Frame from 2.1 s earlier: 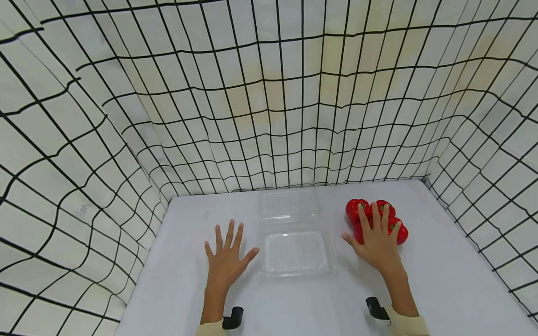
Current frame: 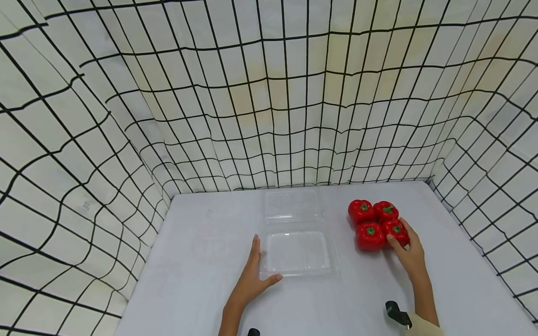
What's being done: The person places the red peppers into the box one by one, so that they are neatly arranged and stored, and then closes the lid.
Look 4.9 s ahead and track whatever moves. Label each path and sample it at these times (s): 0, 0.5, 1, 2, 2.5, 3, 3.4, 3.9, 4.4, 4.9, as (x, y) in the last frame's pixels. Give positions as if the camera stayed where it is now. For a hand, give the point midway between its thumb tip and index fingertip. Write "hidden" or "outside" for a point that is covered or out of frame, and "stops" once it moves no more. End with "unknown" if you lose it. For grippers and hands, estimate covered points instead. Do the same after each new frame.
red bell pepper: (396, 232) (400, 234) (410, 235) (382, 219) (337, 227) (304, 234) (293, 236) (286, 239) (281, 236) (280, 237)
right hand: (383, 225) (388, 227) (406, 228) (371, 214) (326, 219) (294, 228) (283, 235) (274, 238) (270, 234) (271, 234)

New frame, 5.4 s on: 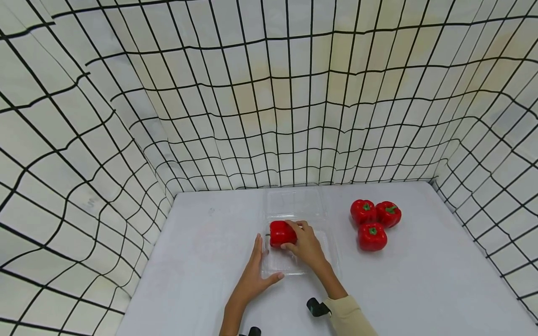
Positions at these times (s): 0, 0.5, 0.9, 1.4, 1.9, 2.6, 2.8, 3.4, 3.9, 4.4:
right hand: (274, 233) (274, 233) (274, 233) (276, 233) (293, 223) (358, 218) (362, 225) (360, 233) stops

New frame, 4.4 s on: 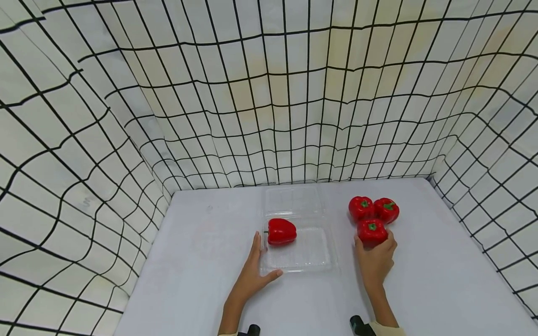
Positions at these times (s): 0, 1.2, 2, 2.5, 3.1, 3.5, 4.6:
red bell pepper: (372, 232) (361, 226) (330, 220) (320, 223) (314, 227) stops
right hand: (359, 233) (348, 228) (322, 222) (312, 225) (304, 228) (301, 230) (300, 231)

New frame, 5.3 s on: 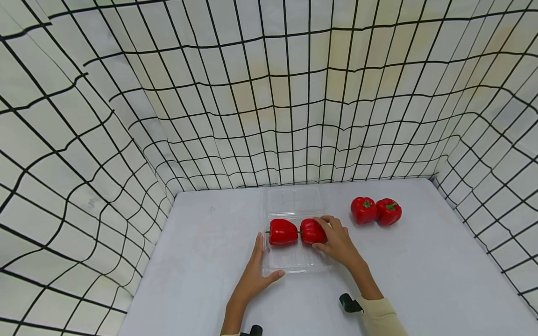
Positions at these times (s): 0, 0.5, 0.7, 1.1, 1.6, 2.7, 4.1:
right hand: (303, 232) (303, 231) (303, 231) (308, 227) (337, 218) (383, 211) (386, 215)

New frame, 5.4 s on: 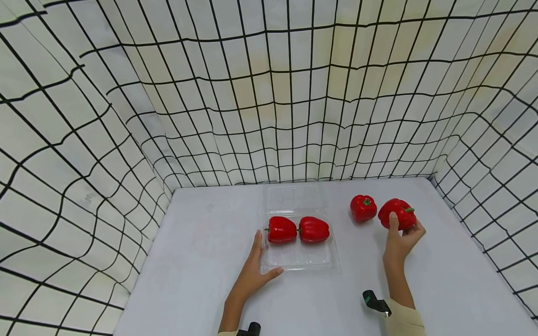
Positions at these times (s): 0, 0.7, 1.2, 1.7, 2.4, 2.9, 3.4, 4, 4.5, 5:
red bell pepper: (397, 215) (368, 215) (345, 215) (326, 222) (299, 239) (288, 245) (284, 249) (282, 252) stops
right hand: (390, 213) (359, 208) (339, 210) (319, 220) (288, 237) (276, 245) (273, 249) (271, 252) (273, 249) (276, 250)

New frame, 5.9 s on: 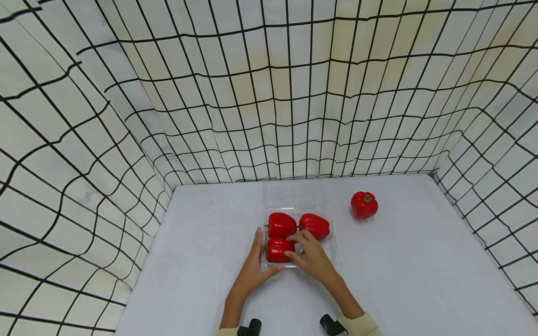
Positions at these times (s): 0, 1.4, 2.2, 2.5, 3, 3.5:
right hand: (276, 248) (306, 228) (357, 206) stops

